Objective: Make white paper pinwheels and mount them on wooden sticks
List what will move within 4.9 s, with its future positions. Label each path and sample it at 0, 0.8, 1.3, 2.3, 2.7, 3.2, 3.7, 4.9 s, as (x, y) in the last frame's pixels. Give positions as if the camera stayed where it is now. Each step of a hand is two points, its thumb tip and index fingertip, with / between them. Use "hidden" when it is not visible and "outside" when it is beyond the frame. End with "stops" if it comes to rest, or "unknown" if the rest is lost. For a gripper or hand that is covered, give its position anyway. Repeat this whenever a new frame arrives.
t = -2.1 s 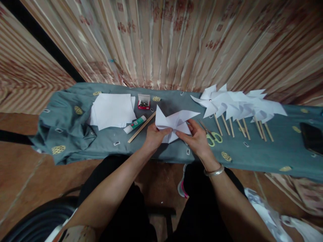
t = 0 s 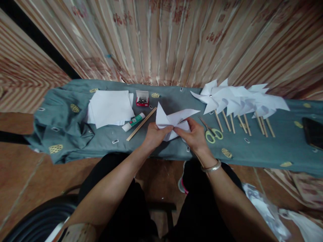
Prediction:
white paper pinwheel: (174, 123) (169, 120) (143, 104) (98, 94) (99, 94) (102, 93) (101, 94) (155, 102)
left hand: (174, 127)/(172, 125) (169, 123)/(168, 122) (141, 106)/(139, 107) (97, 95)/(94, 92) (100, 95)/(96, 92) (101, 94)/(100, 93) (101, 94)/(101, 93) (156, 102)/(153, 103)
right hand: (174, 128)/(178, 121) (173, 125)/(175, 118) (172, 117)/(170, 116) (143, 102)/(145, 103) (142, 103)/(143, 99) (140, 100)/(140, 99) (139, 99)/(141, 100) (181, 123)/(177, 122)

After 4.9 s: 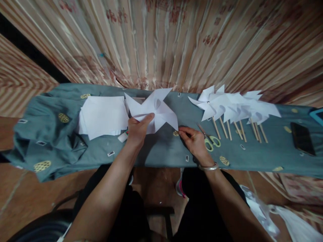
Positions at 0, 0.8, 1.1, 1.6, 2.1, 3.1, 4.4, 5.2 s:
white paper pinwheel: (153, 113) (157, 115) (159, 117) (169, 123) (174, 128) (174, 131) (172, 131) (170, 131)
left hand: (156, 114)/(152, 113) (160, 116)/(158, 118) (161, 119)/(159, 119) (169, 127)/(166, 127) (177, 133)/(174, 131) (178, 137)/(175, 132) (177, 139)/(173, 134) (173, 138)/(170, 132)
right hand: (179, 131)/(176, 130) (176, 136)/(175, 137) (181, 134)/(181, 135) (185, 137)/(185, 137) (181, 138)/(178, 138) (180, 138)/(179, 139) (178, 138)/(178, 139) (174, 139)/(185, 119)

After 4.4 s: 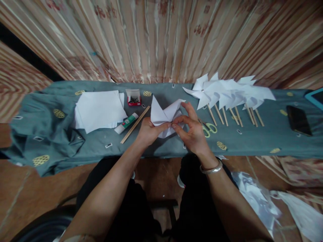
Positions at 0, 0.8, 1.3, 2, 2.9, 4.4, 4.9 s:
white paper pinwheel: (167, 118) (165, 118) (165, 119) (166, 121) (166, 121) (166, 123) (173, 124)
left hand: (171, 125)/(167, 121) (167, 124)/(165, 120) (167, 124)/(165, 121) (170, 125)/(167, 121) (166, 123)/(162, 124) (167, 127)/(165, 127) (146, 117)/(150, 114)
right hand: (173, 125)/(173, 126) (168, 125)/(179, 107) (168, 124)/(181, 106) (169, 126)/(177, 108) (167, 124)/(174, 109) (167, 125)/(173, 114) (178, 124)/(183, 114)

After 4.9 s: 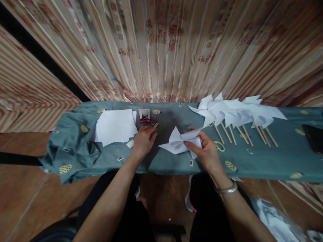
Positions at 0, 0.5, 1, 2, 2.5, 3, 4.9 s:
white paper pinwheel: (181, 142) (185, 147) (187, 148) (186, 159) (191, 157) stops
wooden stick: (154, 127) (154, 128) (150, 138) (169, 147) (173, 147) stops
left hand: (156, 133)/(159, 130) (152, 132)/(154, 131) (155, 132)/(156, 134) (170, 147)/(171, 147) (172, 148)/(175, 148) (172, 149)/(176, 149) (172, 152)/(178, 151)
right hand: (185, 142)/(189, 132) (188, 147)/(192, 135) (190, 148)/(193, 135) (190, 156)/(186, 145) (192, 154)/(189, 142) (187, 157)/(190, 139) (187, 156)/(189, 143)

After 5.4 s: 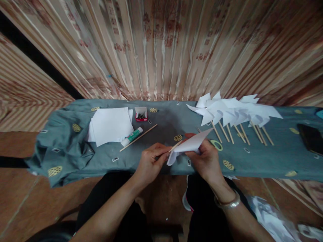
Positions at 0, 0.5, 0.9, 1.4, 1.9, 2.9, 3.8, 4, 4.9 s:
white paper pinwheel: (187, 145) (177, 155) (168, 159) (166, 164) (166, 165) (167, 163) (167, 164) (168, 164) (168, 160)
wooden stick: (169, 151) (157, 189) (156, 200) (153, 203) (156, 204) (156, 202) (156, 204) (154, 204) (156, 201)
left hand: (170, 153)/(177, 151) (174, 167)/(171, 176) (170, 175)/(169, 178) (167, 178)/(166, 178) (168, 180)/(168, 183) (168, 176)/(172, 179) (168, 177)/(170, 180) (167, 179)/(165, 187) (166, 179)/(169, 181)
right hand: (183, 148)/(185, 136) (180, 151)/(177, 143) (173, 158)/(169, 152) (171, 160)/(168, 155) (172, 160)/(167, 156) (172, 161)/(168, 156) (171, 160)/(168, 155) (171, 160)/(166, 155) (172, 161)/(170, 155)

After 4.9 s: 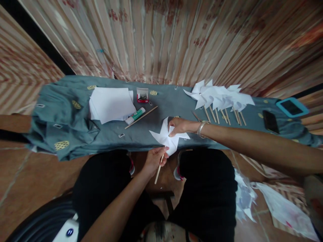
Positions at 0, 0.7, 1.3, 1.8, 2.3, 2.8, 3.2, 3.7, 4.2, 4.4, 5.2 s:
white paper pinwheel: (169, 136) (168, 137) (168, 135) (168, 135) (165, 111) (174, 96) (171, 97) (170, 100) (170, 98) (166, 94) (166, 87)
wooden stick: (160, 165) (162, 157) (161, 160) (160, 159) (160, 136) (171, 118) (170, 120) (170, 123) (169, 124) (167, 121) (166, 116)
metal thumbtack: hidden hidden hidden hidden (165, 110) (175, 96) (171, 97) (171, 99) (171, 97) (167, 93) (167, 86)
left hand: (169, 148)/(170, 151) (166, 154)/(168, 158) (166, 154)/(167, 158) (167, 151)/(167, 155) (166, 130)/(166, 133) (176, 115)/(174, 118) (176, 121)/(172, 117) (175, 124)/(173, 120) (172, 123)/(170, 123) (169, 120)/(167, 119) (168, 118)/(167, 114)
right hand: (172, 137)/(169, 133) (171, 136)/(169, 133) (170, 137)/(172, 134) (169, 136)/(171, 133) (184, 106)/(183, 104) (182, 109)/(179, 108) (179, 107)/(177, 105) (179, 109)/(177, 107) (175, 110)/(173, 108) (173, 114)/(171, 112) (164, 124)/(163, 125)

